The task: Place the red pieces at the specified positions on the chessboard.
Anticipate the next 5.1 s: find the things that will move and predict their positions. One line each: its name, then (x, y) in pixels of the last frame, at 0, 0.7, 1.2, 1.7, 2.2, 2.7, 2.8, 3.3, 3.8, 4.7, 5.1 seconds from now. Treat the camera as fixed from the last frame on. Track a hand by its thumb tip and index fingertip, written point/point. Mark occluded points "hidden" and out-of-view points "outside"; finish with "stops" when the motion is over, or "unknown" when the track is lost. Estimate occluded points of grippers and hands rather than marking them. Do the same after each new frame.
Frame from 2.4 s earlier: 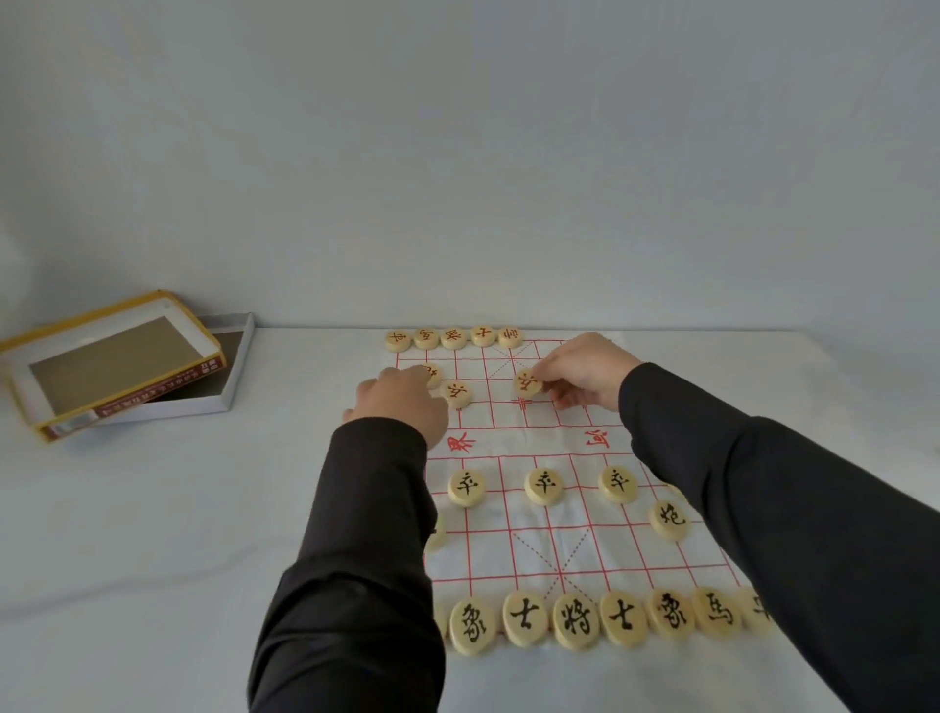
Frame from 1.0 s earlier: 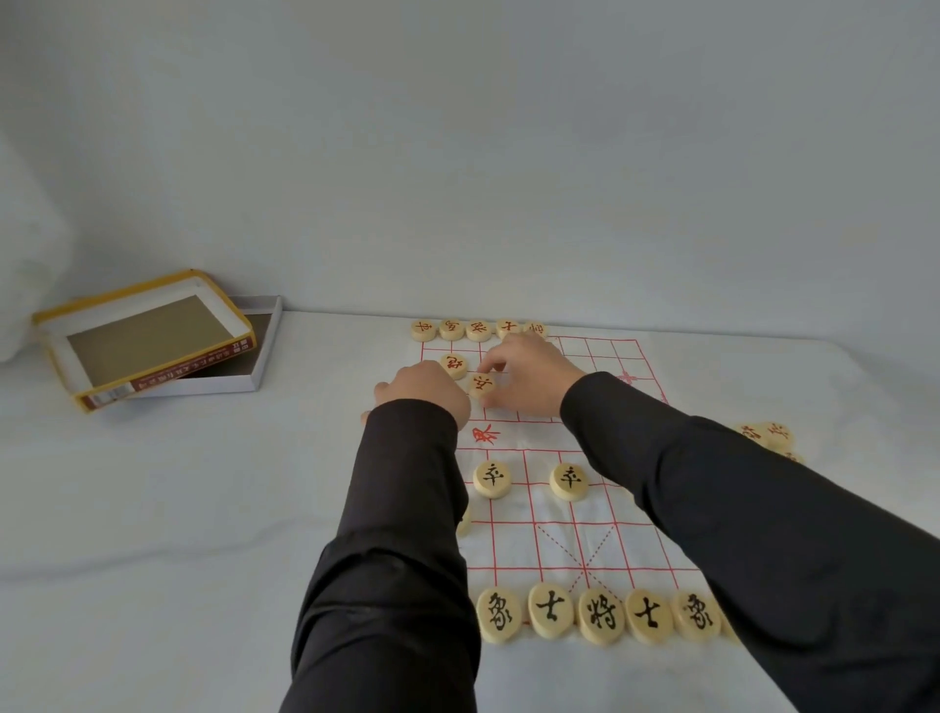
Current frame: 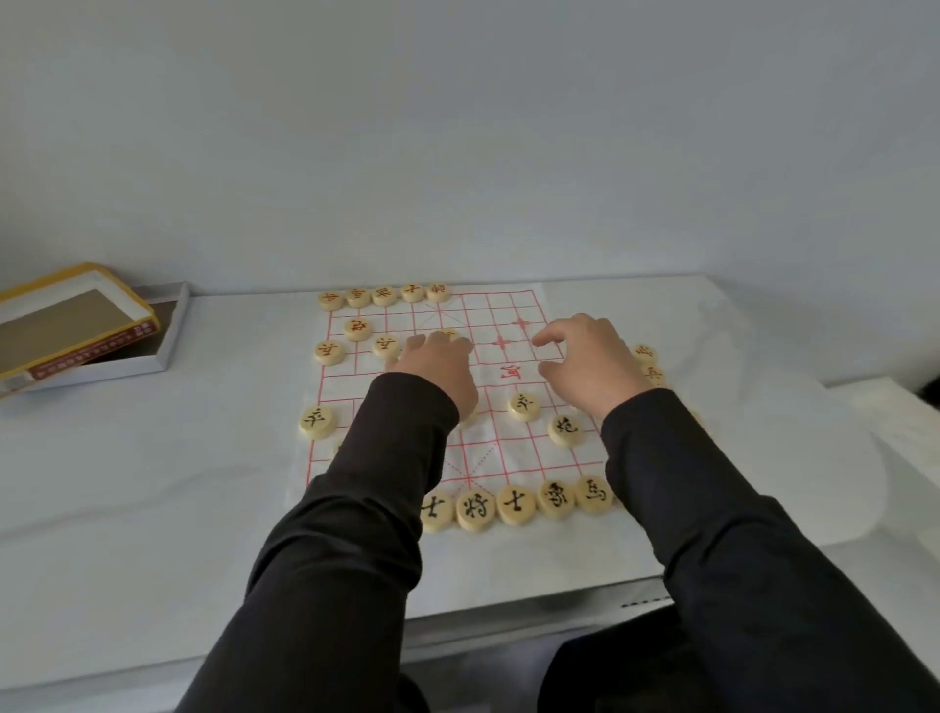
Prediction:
red soldier chess piece: hidden hidden (595, 336) (517, 333) (503, 335) stops
red soldier chess piece: (644, 354) (644, 354) (644, 354) (644, 354) (644, 354) (644, 354) (644, 354) (644, 354) (644, 354) (646, 352) (573, 321)
left hand: (461, 374)/(464, 339) (514, 386)/(529, 351) (482, 376)/(487, 348) (470, 362)/(465, 337) (458, 346)/(451, 325) (473, 350)/(470, 327) (478, 349)/(474, 327) (549, 364)/(562, 343) (534, 370)/(544, 352) (520, 361)/(528, 343) (521, 361)/(527, 341)
right hand: (542, 358)/(531, 333) (644, 368)/(658, 378) (583, 337)/(589, 326) (525, 324)/(514, 320) (499, 323)/(486, 326) (520, 313)/(499, 314) (522, 324)/(500, 324) (655, 354)/(646, 358) (656, 443)/(655, 387) (635, 355)/(643, 344) (567, 318)/(564, 309)

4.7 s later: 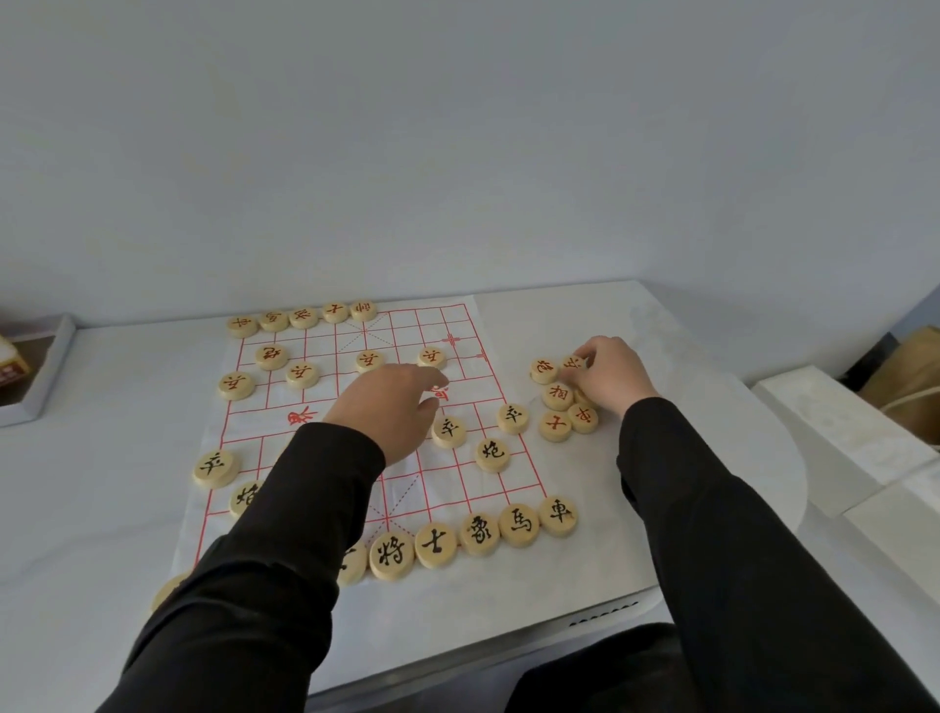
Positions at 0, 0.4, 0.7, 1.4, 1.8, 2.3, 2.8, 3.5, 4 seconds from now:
red soldier chess piece: (574, 363) (497, 337) (485, 347) stops
red cannon chess piece: (542, 370) (542, 370) (542, 370) (542, 370) (542, 370) (542, 370) (542, 371) (486, 309) (453, 335)
left hand: (437, 385)/(448, 364) (439, 385)/(448, 362) (428, 375)/(437, 351) (427, 378)/(435, 353) (427, 379)/(436, 355) (435, 380)/(445, 358) (438, 390)/(444, 369) (411, 373)/(413, 350) (411, 367)/(415, 342)
right hand: (564, 367)/(573, 355) (491, 334)/(489, 325) (487, 335)/(468, 338) (480, 341)/(463, 348) (484, 333)/(473, 339) (540, 314)/(520, 323) (532, 353)/(548, 347) (479, 297)/(479, 286) (440, 324)/(458, 326)

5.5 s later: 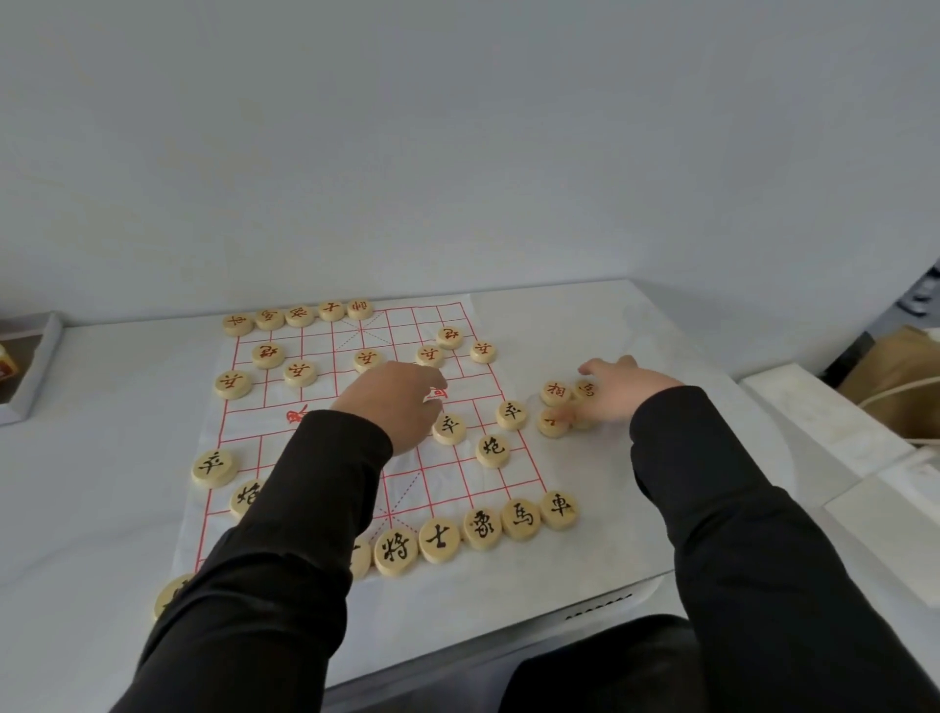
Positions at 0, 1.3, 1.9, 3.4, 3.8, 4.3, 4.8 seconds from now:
red elephant chess piece: (555, 393) (528, 365) (516, 358) (454, 299) (439, 343) (441, 336) (443, 329)
red horse chess piece: (585, 390) hidden hidden (469, 327) (435, 353) (416, 369) (372, 347)
left hand: (441, 390)/(448, 373) (429, 396)/(436, 377) (423, 392)/(428, 374) (403, 361)/(402, 345) (408, 344)/(396, 339) (404, 351)/(398, 351) (359, 337)/(359, 342)
right hand: (548, 408)/(584, 366) (514, 370)/(533, 349) (511, 354)/(521, 345) (447, 289)/(443, 312) (423, 313)/(425, 338) (398, 335)/(406, 355) (423, 345)/(424, 343)

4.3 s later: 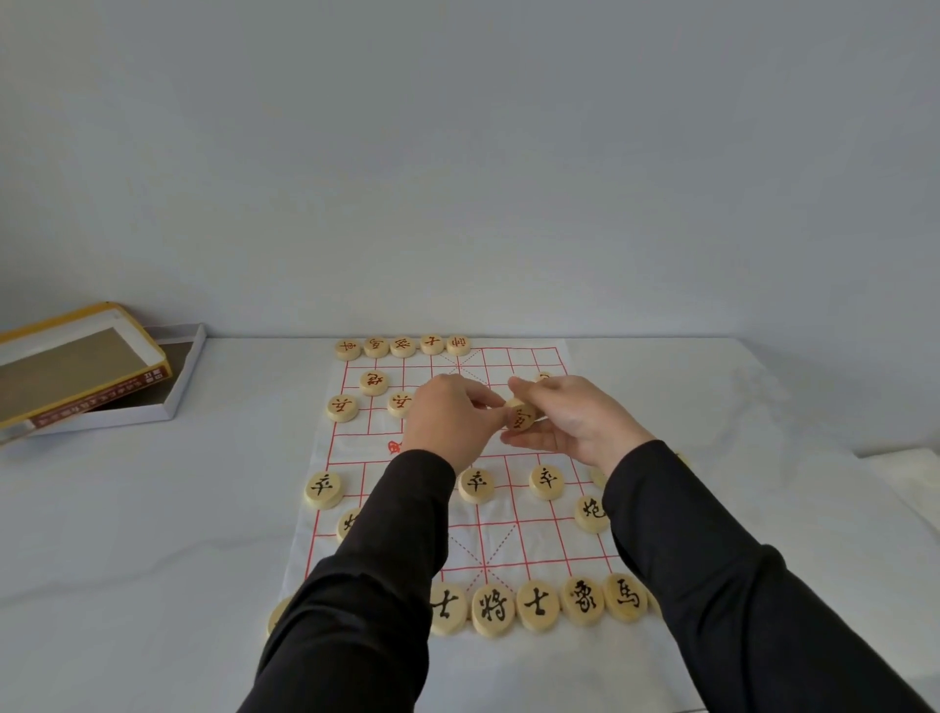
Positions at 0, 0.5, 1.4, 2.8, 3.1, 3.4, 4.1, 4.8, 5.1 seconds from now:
red elephant chess piece: (545, 385) (548, 378) (541, 322) (505, 344) stops
red horse chess piece: (519, 416) (478, 389) (461, 357) (452, 351) (449, 355) (460, 360) (540, 334) (533, 345) (534, 346)
left hand: (510, 397)/(503, 396) (467, 378)/(466, 383) (445, 354)/(448, 355) (435, 345)/(439, 343) (434, 353)/(437, 351) (442, 355)/(443, 356) (436, 362)/(450, 350) (433, 365)/(451, 351) (492, 376)/(515, 366)
right hand: (505, 380)/(507, 399) (527, 392)/(526, 390) (548, 324)/(532, 319) (505, 343)/(497, 332) (502, 332)/(496, 315) (469, 339)/(464, 358) (541, 329)/(550, 336) (538, 333)/(557, 330) (551, 338)/(557, 355)

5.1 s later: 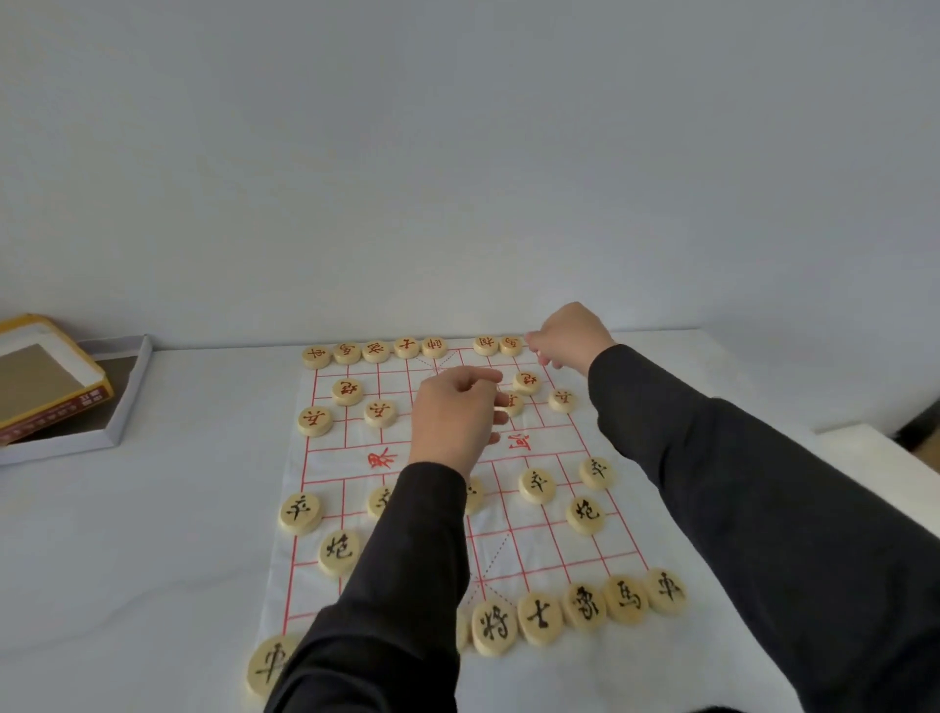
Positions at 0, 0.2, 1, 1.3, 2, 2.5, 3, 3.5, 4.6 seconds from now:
red advisor chess piece: (650, 459) (650, 459) (650, 459) (648, 454) (652, 403) (656, 409) (640, 418) (644, 420) (486, 369)
red chariot chess piece: hidden hidden hidden hidden (666, 457) (591, 554) (568, 536) (560, 507) (400, 398)
left hand: (479, 380)/(501, 369) (515, 401)/(541, 390) (559, 443)/(584, 439) (539, 435)/(563, 433) (529, 441)/(549, 436) (584, 463)/(597, 456) (565, 509)/(556, 488) (568, 505)/(544, 479) (397, 390)/(419, 382)
right hand: (532, 337)/(538, 353) (591, 366)/(582, 380) (638, 472)/(656, 429) (645, 454)/(645, 444) (650, 415)/(645, 396) (653, 410)/(656, 407) (629, 415)/(640, 412) (633, 423)/(641, 408) (481, 375)/(483, 354)

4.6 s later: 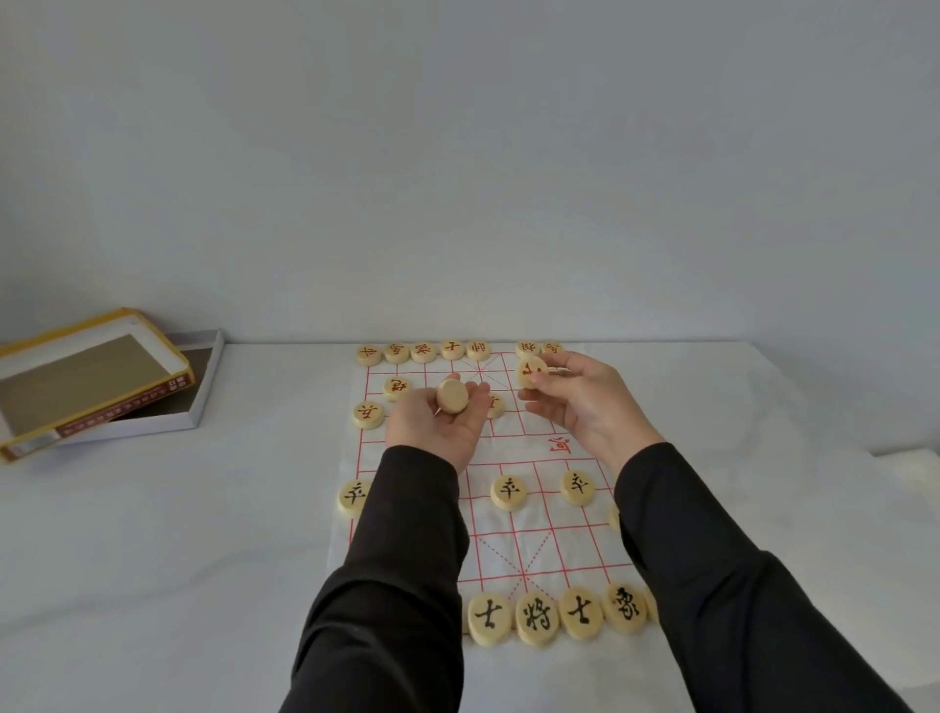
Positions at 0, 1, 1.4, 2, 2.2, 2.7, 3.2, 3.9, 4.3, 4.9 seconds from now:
red advisor chess piece: (532, 372) (505, 338) (503, 349) stops
red chariot chess piece: (452, 395) (447, 396) (448, 395) (442, 379) (457, 362) (518, 379) (579, 330) (578, 349) (577, 350) hidden
left hand: (447, 388)/(467, 381) (449, 388)/(461, 382) (452, 387)/(462, 381) (444, 378)/(455, 374) (463, 365)/(460, 361) (534, 381)/(492, 327) (523, 391)/(488, 339) (512, 388)/(504, 357) stops
right hand: (526, 377)/(528, 358) (506, 334)/(505, 327) (510, 330)/(506, 333) (511, 330)/(505, 330) (544, 311)/(536, 318) (528, 366)/(528, 391) (586, 325)/(582, 329) (584, 340)/(583, 346) (585, 340)/(571, 329) (563, 349)/(545, 334)

